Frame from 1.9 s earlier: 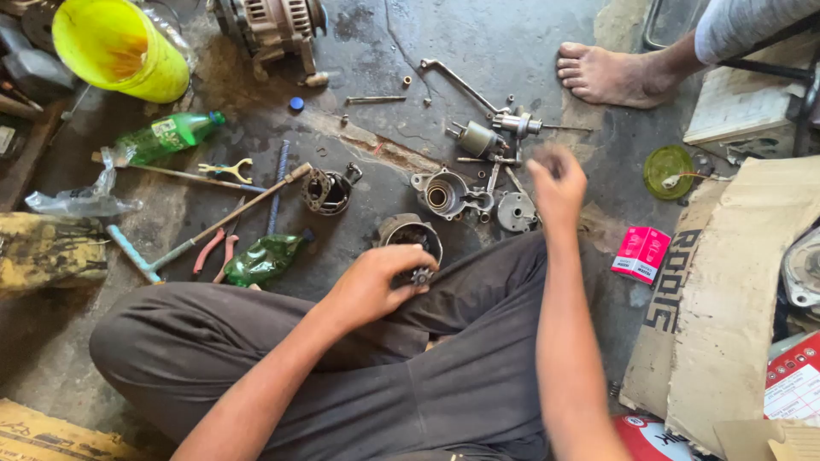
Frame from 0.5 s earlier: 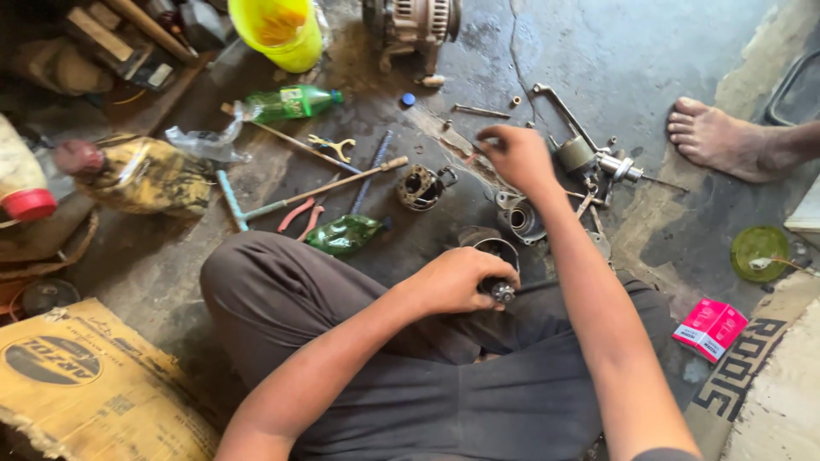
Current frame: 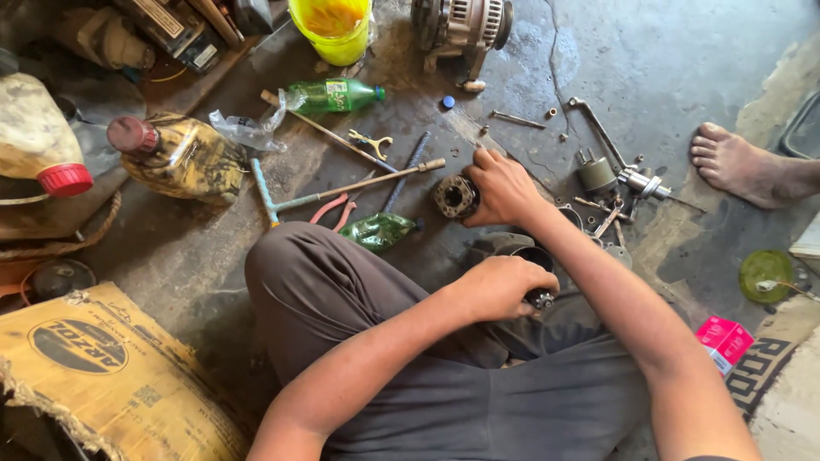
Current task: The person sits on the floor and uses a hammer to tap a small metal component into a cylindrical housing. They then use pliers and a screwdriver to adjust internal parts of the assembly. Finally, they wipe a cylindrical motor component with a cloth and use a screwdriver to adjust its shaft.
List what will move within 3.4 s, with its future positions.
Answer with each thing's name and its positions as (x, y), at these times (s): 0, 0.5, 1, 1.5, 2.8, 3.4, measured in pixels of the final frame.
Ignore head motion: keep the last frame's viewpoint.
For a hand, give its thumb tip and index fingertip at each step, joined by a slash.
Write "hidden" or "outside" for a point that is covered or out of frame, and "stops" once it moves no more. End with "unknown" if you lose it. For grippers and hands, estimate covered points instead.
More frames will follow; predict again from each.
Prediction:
motor armature with pinion gear: (539, 297) (541, 298) (537, 298) (538, 269) (548, 279) (545, 281)
round metal brush holder assembly: (456, 197) (471, 217) stops
small metal socket: hidden (489, 154) (603, 238) (577, 303) (577, 287) (569, 288)
left hand: (533, 315)/(554, 291) (536, 316)/(554, 292) (545, 317)/(552, 292) (549, 280)/(550, 253) (560, 296)/(566, 268) (565, 296)/(571, 273)
right hand: (464, 223)/(464, 175) (470, 163)/(480, 148) (604, 226)/(615, 220) (591, 298)/(582, 289) (581, 294)/(590, 289) (573, 297)/(581, 293)

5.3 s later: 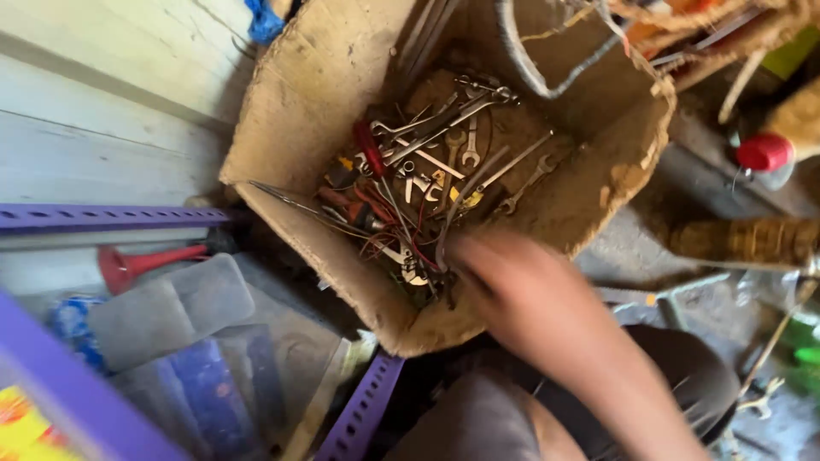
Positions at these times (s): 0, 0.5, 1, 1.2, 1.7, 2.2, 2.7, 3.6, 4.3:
wooden-handled hammer: hidden (420, 14) (481, 90) (463, 155) outside outside outside outside outside
right hand: (499, 296)/(482, 267) (481, 136)/(438, 83) (493, 139)/(494, 126) (533, 218)/(531, 207) outside outside outside outside outside

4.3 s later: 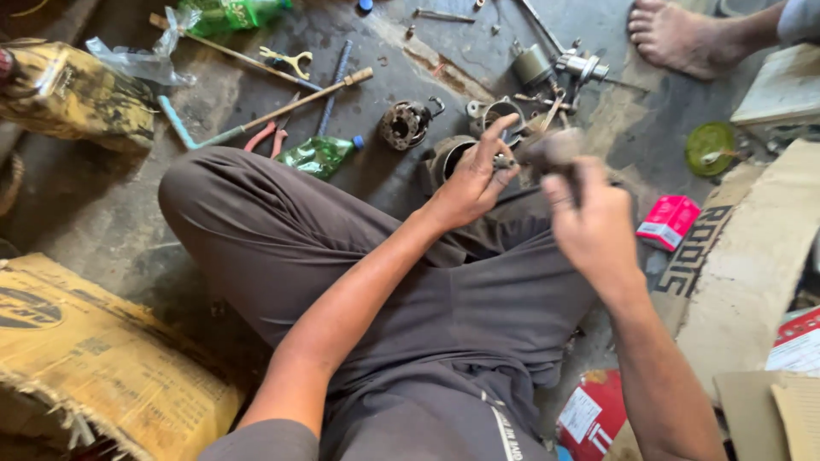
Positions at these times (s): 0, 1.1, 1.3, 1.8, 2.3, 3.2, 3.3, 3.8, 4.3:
motor armature with pinion gear: (495, 164) (496, 173) (499, 177) (494, 180) (509, 177) (484, 186) (486, 185) (469, 152) (474, 152)
small metal socket: (505, 163) (513, 175) (514, 179) (500, 181) (509, 183) (525, 187) (529, 179) hidden hidden
wooden-handled hammer: (559, 160) (530, 294) (485, 323) (504, 311) stops
left hand: (513, 167)/(511, 120) (524, 185)/(514, 154) (528, 186)/(504, 175) (508, 184)/(502, 176) (525, 181)/(515, 174) (514, 189)/(492, 182) (514, 192)/(493, 182) (496, 163)/(477, 138) (493, 161)/(483, 134)
right hand: (551, 178)/(569, 165) (513, 312)/(518, 288) (500, 321)/(512, 309) (500, 181)/(517, 191) (495, 200)/(503, 206) (527, 193)/(529, 178) (526, 189)/(529, 175) (499, 178)/(498, 163) (502, 175)/(504, 160)

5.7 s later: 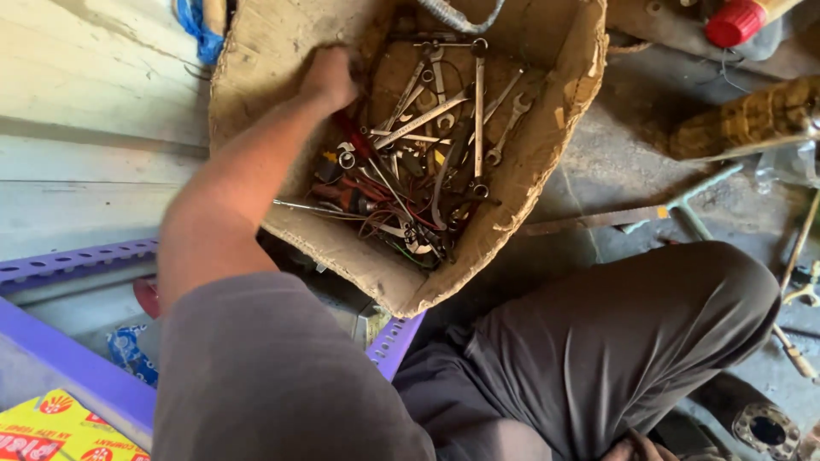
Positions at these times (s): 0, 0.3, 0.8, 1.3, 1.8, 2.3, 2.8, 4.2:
long red-handled screwdriver: (359, 143) (359, 143) (359, 143) (359, 143) (374, 161) (385, 167) hidden hidden
left hand: (361, 91)/(368, 71) (390, 48)/(393, 13) (415, 42)/(420, 38) (433, 84)/(443, 83) (367, 154)/(386, 142) (372, 144)/(368, 142) (420, 76)/(405, 75) outside/(723, 457)
right hand: (635, 434)/(642, 432) (636, 435)/(643, 435) (637, 438)/(640, 441) (637, 438)/(639, 438) (637, 436)/(640, 437) (637, 436)/(641, 438) (633, 442)/(638, 444) outside

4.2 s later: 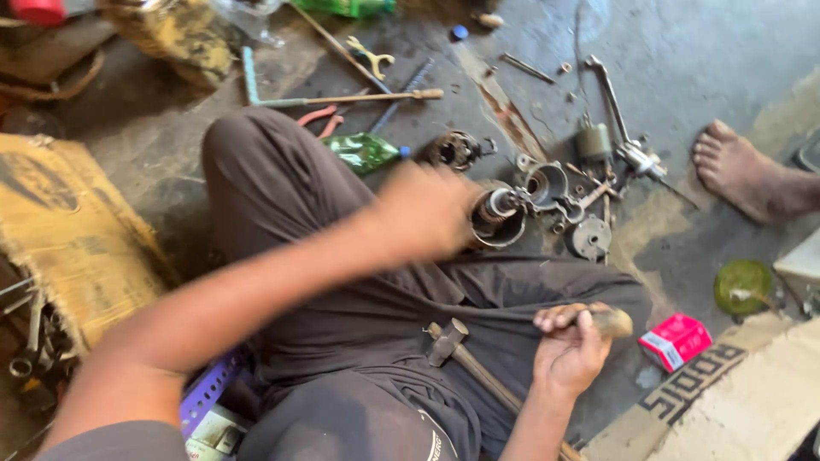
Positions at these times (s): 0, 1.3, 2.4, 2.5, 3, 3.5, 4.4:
screwdriver with tan handle: (607, 323) (566, 302) (559, 300) (557, 300) (543, 315) (624, 319) (545, 227)
red-handled pliers: (327, 117) (354, 112) (314, 89) (268, 49) (473, 254) (546, 274) (541, 135)
crushed green bottle with blue cap: (363, 152) (363, 152) (381, 141) (361, 50) (318, 51) stops
left hand: (446, 229)/(454, 199) (367, 138)/(345, 111) (351, 127)/(351, 104) (330, 69)/(318, 37) (463, 223)/(468, 147) (503, 307)/(535, 310) (521, 166)/(565, 111)
right hand: (582, 317)/(589, 307) (543, 298)/(563, 290) (536, 294)/(556, 287) (536, 294)/(555, 287) (505, 306)/(539, 296) (561, 314)/(606, 297) (496, 210)/(537, 213)

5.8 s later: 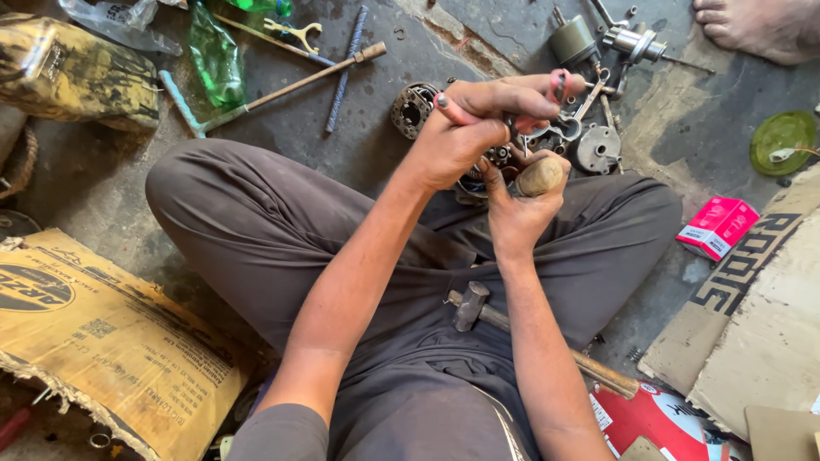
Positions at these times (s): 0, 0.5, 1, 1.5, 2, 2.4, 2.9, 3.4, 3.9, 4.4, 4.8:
motor armature with pinion gear: (496, 158) (497, 175) (494, 162) (489, 170) (497, 173) (489, 186) (491, 186) stops
screwdriver with tan handle: (537, 177) (534, 176) (540, 180) (528, 179) (532, 172) (538, 186) (532, 184) (575, 209) (559, 244) (543, 253) (545, 260)
red-handled pliers: (506, 115) (552, 108) (512, 114) (510, 134) (449, 126) (449, 204) (474, 202) (458, 219) (459, 227) (475, 206) (455, 212)
left hand: (503, 132)/(548, 118) (529, 138)/(602, 121) (503, 135)/(560, 89) (506, 157)/(524, 105) (471, 176)/(443, 177) (466, 220)/(476, 191) (476, 214)/(474, 201) (481, 214)/(480, 201) (484, 217)/(490, 186) (486, 205)/(494, 189) (488, 216)/(500, 180)
right hand: (481, 162)/(527, 160) (485, 161)/(528, 158) (485, 164)/(533, 159) (478, 166)/(517, 159) (470, 168)/(522, 153) (495, 208)/(528, 166) (495, 208)/(517, 168) (561, 201)/(559, 183) (559, 248)/(562, 190) (548, 239)/(544, 199) (545, 253)/(539, 220)

